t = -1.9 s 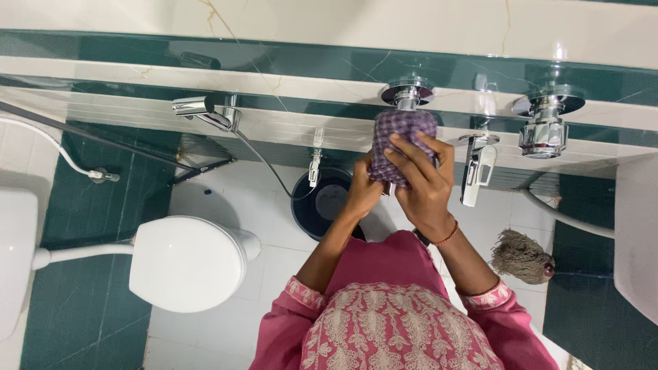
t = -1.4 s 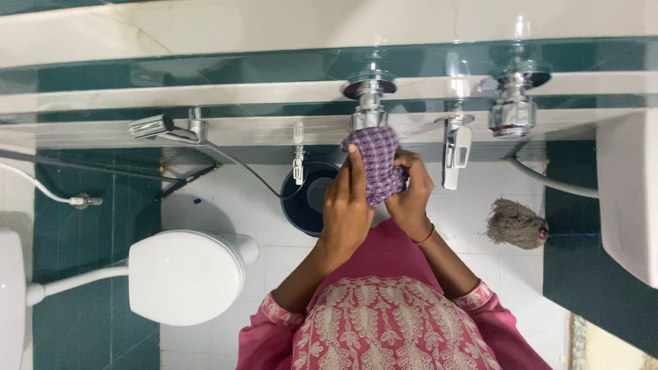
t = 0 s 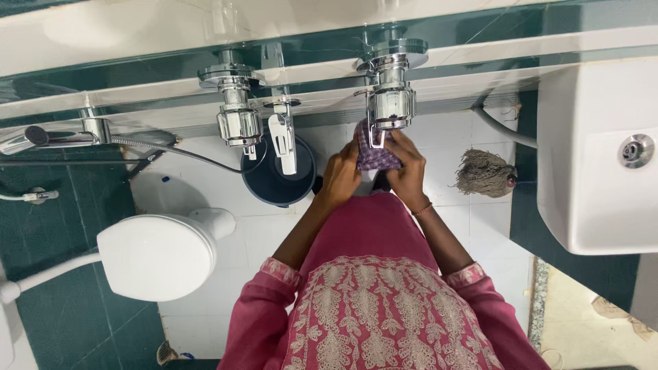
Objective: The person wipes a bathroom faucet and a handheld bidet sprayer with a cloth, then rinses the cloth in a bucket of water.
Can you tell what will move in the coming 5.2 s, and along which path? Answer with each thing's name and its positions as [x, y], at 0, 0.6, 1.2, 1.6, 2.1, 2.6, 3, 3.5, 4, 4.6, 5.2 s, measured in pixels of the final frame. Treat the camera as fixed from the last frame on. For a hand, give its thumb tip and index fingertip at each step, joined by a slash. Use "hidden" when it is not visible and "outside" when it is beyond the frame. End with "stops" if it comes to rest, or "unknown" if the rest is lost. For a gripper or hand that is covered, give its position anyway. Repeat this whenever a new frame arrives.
purple checked cloth: [377, 152] [377, 185] [365, 109] [389, 118] [374, 171] [371, 149] [382, 183] [410, 134] [371, 186] [372, 163] [376, 157]
left hand: [358, 165]/[356, 132] [353, 203]/[357, 179] [353, 124]/[360, 94] [366, 120]/[378, 84] [356, 183]/[361, 157] [351, 150]/[363, 127] [356, 202]/[370, 172] [387, 137]/[393, 123] [345, 193]/[356, 169] [368, 181]/[371, 175] [360, 169]/[358, 132]
right hand: [391, 163]/[381, 141] [393, 199]/[381, 175] [395, 109]/[393, 107] [397, 126]/[390, 116] [391, 183]/[380, 161] [392, 156]/[383, 132] [397, 198]/[389, 174] [393, 121]/[389, 112] [392, 207]/[388, 180] [366, 188]/[356, 169] [385, 167]/[384, 154]

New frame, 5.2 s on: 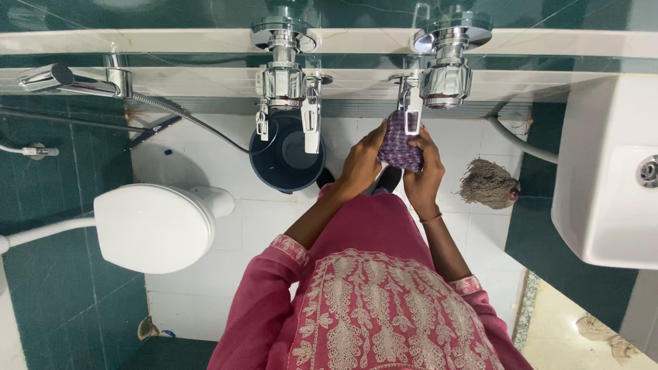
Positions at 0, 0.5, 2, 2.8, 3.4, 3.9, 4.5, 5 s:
purple checked cloth: [400, 145] [396, 155] [312, 140] [305, 136] [331, 111] [287, 102] [273, 109] [348, 108]
left hand: [380, 156]/[385, 118] [374, 173]/[380, 137] [299, 148]/[293, 116] [277, 143]/[284, 118] [304, 92]/[307, 85] [302, 109]/[301, 92] [280, 123]/[278, 104] [326, 101]/[328, 95]
right hand: [408, 156]/[411, 142] [412, 163]/[410, 150] [330, 148]/[315, 129] [331, 152]/[318, 132] [329, 108]/[327, 102] [297, 96]/[297, 90] [284, 130]/[267, 115] [345, 104]/[343, 94]

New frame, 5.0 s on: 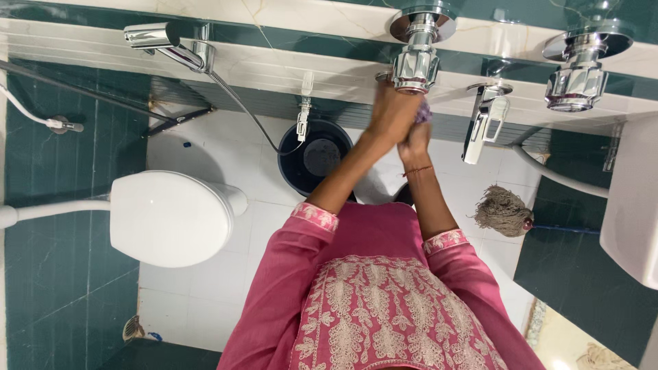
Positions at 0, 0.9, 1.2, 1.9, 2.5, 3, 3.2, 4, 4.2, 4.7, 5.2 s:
purple checked cloth: [423, 111] [378, 145] [378, 171] [386, 112] [378, 186] [336, 194] [268, 159] [275, 131] [283, 134] [293, 168] [375, 213]
chrome handheld bidet sprayer: [163, 41] [163, 41] [163, 41] [163, 41] [163, 41] [163, 41] [163, 41] [181, 42] [164, 28] [233, 108] [313, 170]
left hand: [412, 100]/[414, 94] [369, 151]/[365, 132] [358, 179]/[364, 166] [362, 126]/[369, 106] [361, 196]/[356, 181] [322, 200]/[319, 182] [260, 174]/[252, 149] [212, 65]/[209, 56] [195, 64]/[203, 56] [263, 159]/[241, 153] [308, 196]/[310, 176]
right hand: [413, 108]/[411, 99] [392, 157]/[387, 135] [390, 177]/[387, 162] [409, 135]/[406, 104] [394, 191]/[391, 180] [343, 202]/[342, 190] [287, 169]/[274, 147] [271, 154]/[279, 140] [278, 157]/[291, 138] [275, 200]/[289, 173] [370, 216]/[387, 204]

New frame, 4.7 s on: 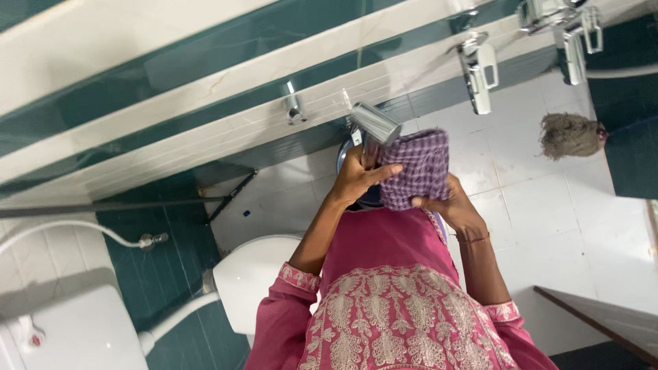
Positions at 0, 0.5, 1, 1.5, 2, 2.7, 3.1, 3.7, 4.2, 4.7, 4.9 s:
purple checked cloth: [415, 170] [524, 171] [549, 201] outside [621, 199] [626, 211] [539, 229] [581, 229] [623, 278] [613, 263] [616, 251]
chrome handheld bidet sprayer: [373, 132] [466, 151] [563, 148] [601, 224] [595, 185] [570, 173] [556, 166] [642, 170] outside [655, 251] [632, 235]
left hand: [398, 170]/[371, 176] [454, 184]/[443, 167] [517, 204]/[516, 197] [574, 247]/[546, 238] [561, 206]/[534, 214] [533, 215]/[521, 210] [532, 190]/[514, 184] [589, 200]/[585, 194] [614, 257]/[619, 244] [559, 260]/[581, 255] [546, 251]/[557, 253]
right hand: [414, 206]/[412, 176] [523, 175]/[530, 157] [535, 214]/[553, 197] outside/[657, 229] [632, 219]/[610, 188] [567, 223]/[584, 204] [547, 239]/[551, 221] [565, 244]/[591, 226] [599, 286]/[648, 279] [582, 277]/[638, 265] [588, 264]/[644, 254]

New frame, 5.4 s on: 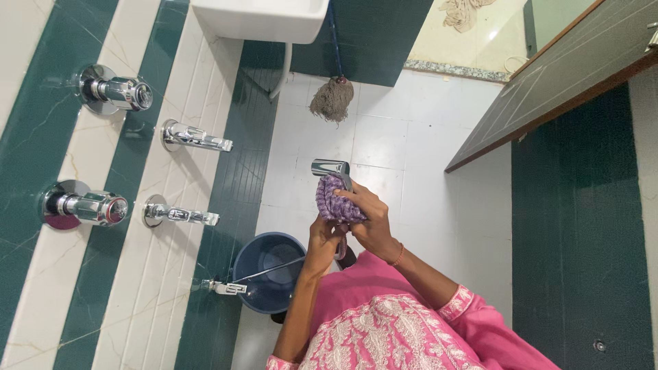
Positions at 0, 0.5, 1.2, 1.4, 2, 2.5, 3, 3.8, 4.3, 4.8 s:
purple checked cloth: [337, 199] [350, 233] [349, 240] [361, 210] [356, 216] [338, 230] [335, 212] [282, 244] [230, 287] [267, 260]
chrome handheld bidet sprayer: [336, 171] [286, 179] [249, 187] [278, 188] [356, 188] [316, 174] [309, 184] [161, 280] [81, 369] outside
left hand: [345, 229]/[342, 209] [293, 203]/[298, 186] [256, 200]/[261, 176] [284, 202]/[287, 179] [356, 207]/[357, 194] [324, 195]/[330, 177] [321, 202]/[323, 188] [186, 288]/[198, 267] outside/[121, 345] outside
right hand: [346, 215]/[339, 192] [349, 232]/[337, 224] [349, 236]/[340, 231] [365, 202]/[355, 201] [338, 231]/[339, 211] [332, 246]/[328, 235] [317, 227]/[320, 222] [279, 267]/[265, 247] [229, 309]/[225, 302] [264, 269]/[264, 266]

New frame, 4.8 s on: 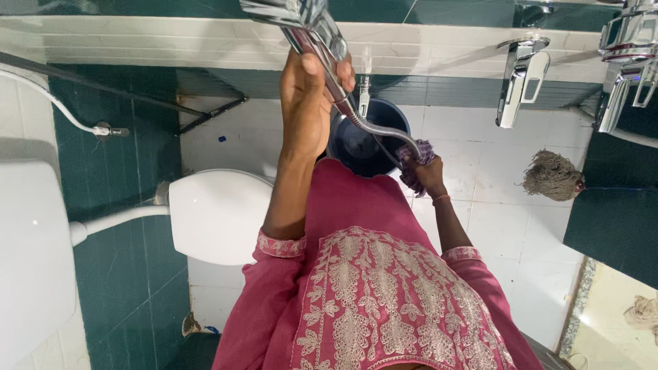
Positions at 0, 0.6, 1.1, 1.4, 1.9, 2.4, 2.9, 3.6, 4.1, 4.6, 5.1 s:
purple checked cloth: [415, 162] [410, 131] [396, 115] [370, 124] [394, 134] [360, 136] [400, 67] [316, 31] [303, 44] [364, 99] [418, 196]
chrome handheld bidet sprayer: [306, 31] [405, 145] [402, 136] [372, 141] [324, 119] [338, 121] [371, 77] outside [289, 10] [309, 31] [309, 31]
left hand: [312, 66]/[333, 57] [400, 167]/[386, 148] [402, 163]/[389, 151] [375, 166]/[361, 156] [333, 137]/[334, 133] [349, 154]/[342, 139] [304, 125]/[319, 130] [318, 76]/[336, 97] [313, 79]/[322, 86] [323, 111]/[323, 105] [360, 176]/[364, 178]
right hand: [406, 160]/[407, 158] [404, 155]/[407, 125] [385, 135]/[392, 123] [362, 144]/[371, 129] [384, 132]/[387, 123] [347, 143]/[346, 125] [384, 67]/[397, 49] [316, 48]/outside [304, 57]/outside [352, 107]/[377, 67] [422, 199]/[422, 190]

